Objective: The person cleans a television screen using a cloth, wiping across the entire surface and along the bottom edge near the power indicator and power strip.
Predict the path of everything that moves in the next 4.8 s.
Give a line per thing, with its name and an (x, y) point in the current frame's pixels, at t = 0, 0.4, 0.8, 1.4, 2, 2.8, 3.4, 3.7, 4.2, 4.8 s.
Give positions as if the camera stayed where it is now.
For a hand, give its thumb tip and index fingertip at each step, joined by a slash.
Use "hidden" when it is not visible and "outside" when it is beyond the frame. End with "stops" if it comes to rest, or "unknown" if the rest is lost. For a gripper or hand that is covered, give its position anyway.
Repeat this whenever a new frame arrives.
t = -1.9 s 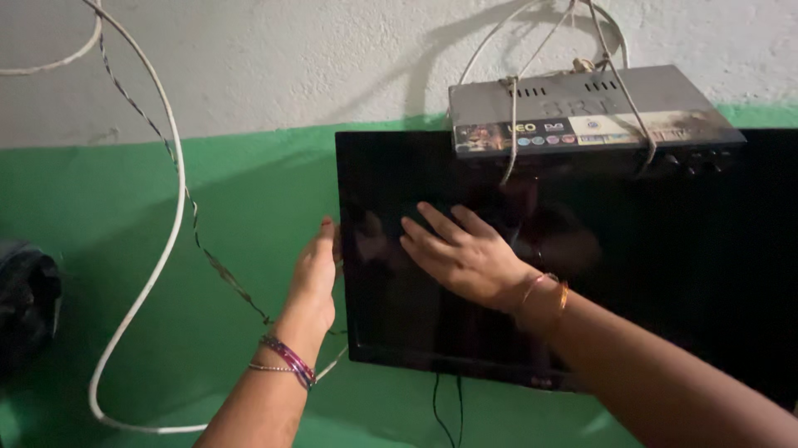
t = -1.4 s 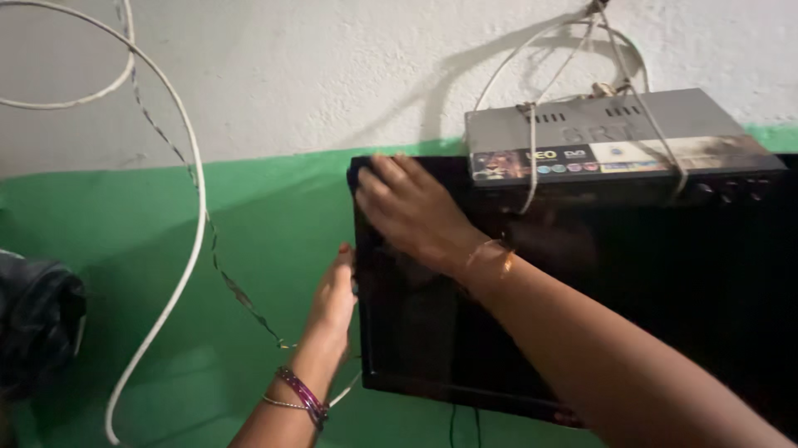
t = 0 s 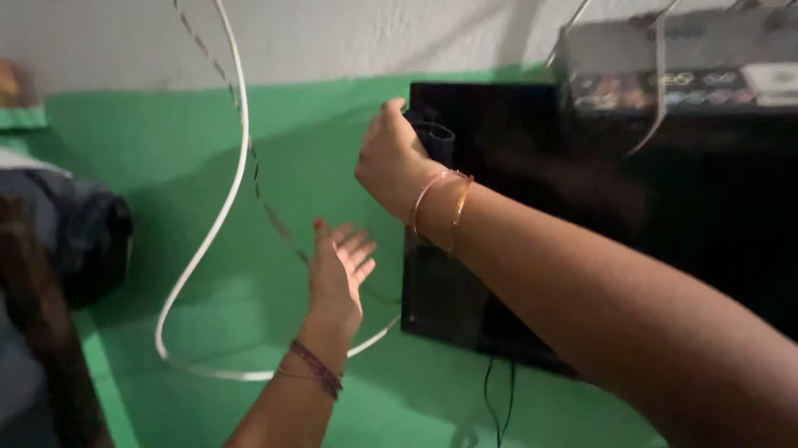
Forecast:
dark blue cloth: (430, 139) (412, 220) (422, 298) (468, 232) (462, 64) (479, 92) (441, 148) (467, 130) (464, 309) (505, 191)
left hand: (318, 223)/(350, 225) (285, 244)/(321, 240) (295, 257)/(335, 252) (319, 213)/(357, 220) (407, 192)/(406, 182) (412, 189)/(420, 178) (383, 175)/(409, 181) (377, 174)/(409, 181) (378, 177)/(402, 179) (392, 179)/(408, 179)
right hand: (397, 184)/(389, 154) (392, 279)/(387, 256) (413, 338)/(408, 319) (413, 277)/(385, 244) (421, 107)/(422, 69) (427, 112)/(425, 80) (439, 200)/(421, 162) (439, 175)/(429, 132) (427, 359)/(417, 318) (451, 205)/(445, 163)

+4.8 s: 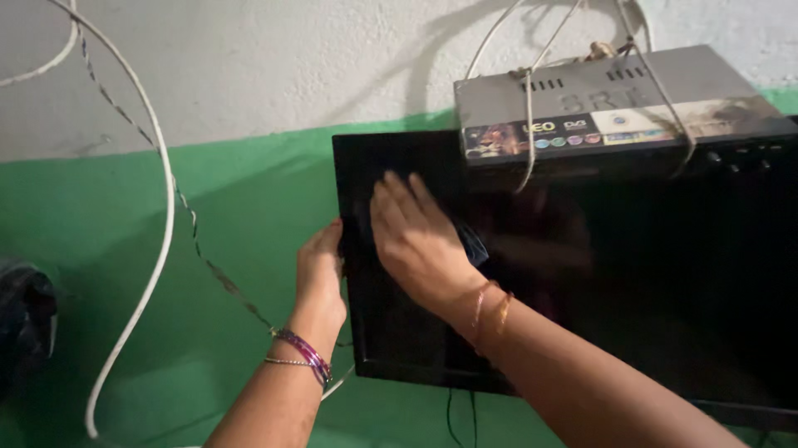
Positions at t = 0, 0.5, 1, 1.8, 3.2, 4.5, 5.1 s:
dark blue cloth: (430, 224) (476, 215) (556, 211) (593, 207) outside outside outside
left hand: (335, 224)/(351, 221) (358, 234)/(358, 234) (362, 236)/(361, 235) (503, 245)/(476, 170) (499, 332)/(467, 290) (644, 354)/(632, 294) (645, 361)/(642, 302)
right hand: (386, 242)/(375, 207) (423, 240)/(418, 178) (497, 251)/(505, 190) (552, 250)/(572, 186) (780, 227)/outside (793, 397)/outside outside

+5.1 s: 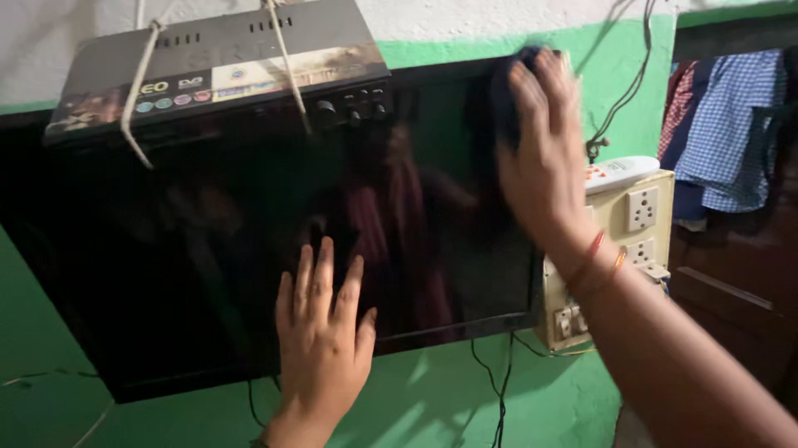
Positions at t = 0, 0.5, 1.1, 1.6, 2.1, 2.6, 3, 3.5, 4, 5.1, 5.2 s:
dark blue cloth: (517, 90) (529, 153) (525, 279) (482, 279) (366, 308) (488, 187) (253, 250) (233, 274) (362, 156) (149, 397) (165, 397)
left hand: (372, 310)/(357, 257) (370, 313)/(355, 258) (387, 319)/(374, 264) (316, 318)/(274, 275) (212, 324)/(147, 308) (76, 336)/(47, 327) (25, 339)/(49, 330) (31, 340)/(53, 327) (47, 334)/(60, 324) (26, 338)/(49, 321) (48, 336)/(52, 318)
right hand: (514, 142)/(511, 74) (508, 189)/(524, 141) (508, 319)/(518, 271) (483, 320)/(473, 270) (355, 343)/(319, 300) (465, 210)/(484, 186) (244, 292)/(227, 246) (227, 316)/(200, 286) (343, 196)/(351, 156) outside/(102, 417) outside/(112, 418)

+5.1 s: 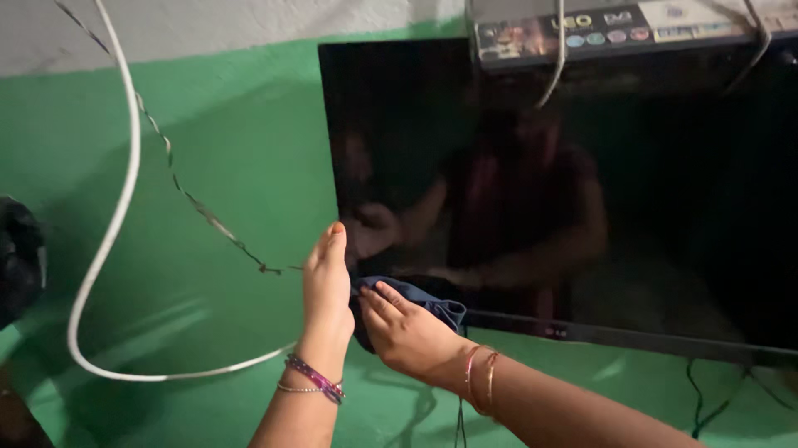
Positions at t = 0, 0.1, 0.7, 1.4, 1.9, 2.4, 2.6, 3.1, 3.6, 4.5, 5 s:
dark blue cloth: (401, 306) (412, 311) (670, 349) (427, 314) (675, 265) (538, 198) (420, 273) (744, 134) (589, 217) (765, 293) outside
left hand: (337, 232)/(339, 224) (346, 235)/(341, 223) (349, 241)/(350, 235) (344, 253)/(347, 250) (336, 254)/(336, 250) (342, 261)/(343, 256) (338, 267)/(340, 258) (339, 260)/(336, 261) (434, 239)/(411, 201) (737, 278)/(783, 218) (754, 282)/(795, 231)
right hand: (389, 344)/(370, 309) (396, 349)/(376, 313) (657, 380)/(621, 341) (408, 342)/(390, 309) (664, 313)/(675, 253) (519, 245)/(530, 196) (393, 298)/(384, 261) (717, 175)/(749, 115) (573, 259)/(560, 226) (708, 346)/(672, 310) outside

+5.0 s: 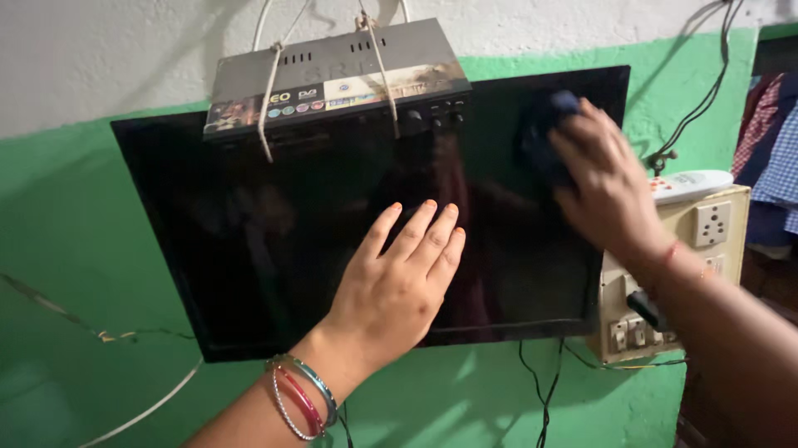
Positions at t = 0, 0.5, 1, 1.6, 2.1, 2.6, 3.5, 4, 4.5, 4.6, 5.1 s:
dark blue cloth: (552, 134) (534, 239) (474, 205) (536, 138) (428, 288) (433, 257) (441, 196) (323, 262) (359, 195) (320, 209) (91, 166)
left hand: (439, 270)/(456, 228) (433, 274)/(446, 233) (428, 272)/(416, 239) (315, 332)/(323, 331) (298, 338)/(324, 324) (287, 347)/(315, 337) (211, 335)/(210, 319) (179, 315)/(167, 299) (163, 312)/(170, 304) stops
right hand: (564, 188)/(551, 138) (549, 272)/(525, 247) (483, 250)/(465, 214) (530, 172)/(532, 117) (402, 321)/(383, 304) unknown

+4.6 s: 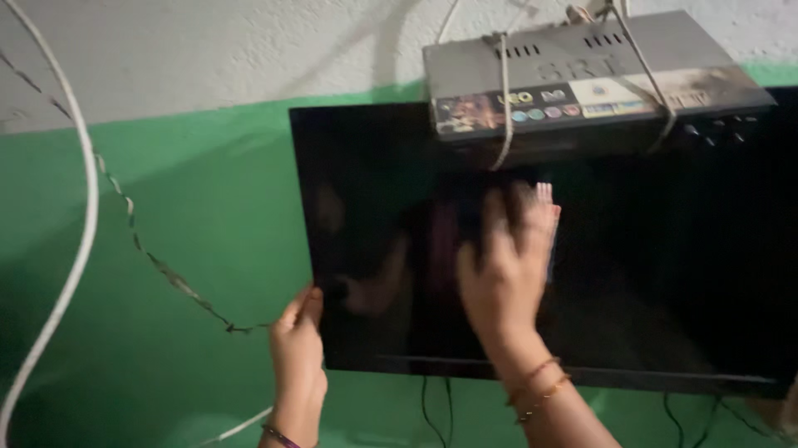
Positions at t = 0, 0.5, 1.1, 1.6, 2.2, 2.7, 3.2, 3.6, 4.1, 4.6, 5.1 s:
dark blue cloth: (505, 205) (300, 145) (391, 335) (483, 357) (688, 370) (629, 361) outside outside outside outside outside
left hand: (314, 291)/(315, 283) (312, 288)/(312, 285) (316, 278)/(326, 273) (340, 277)/(337, 267) (482, 376)/(474, 363) (533, 356)/(542, 351) (547, 366)/(540, 360) (644, 383)/(658, 382) (730, 347)/(705, 301) (717, 377)/(695, 306) (721, 379)/(699, 299)
right hand: (473, 241)/(494, 194) (324, 185)/(304, 147) (383, 376)/(355, 343) (483, 394)/(455, 365) (698, 400)/(640, 370) (632, 390)/(607, 352) outside/(772, 375) outside outside outside outside

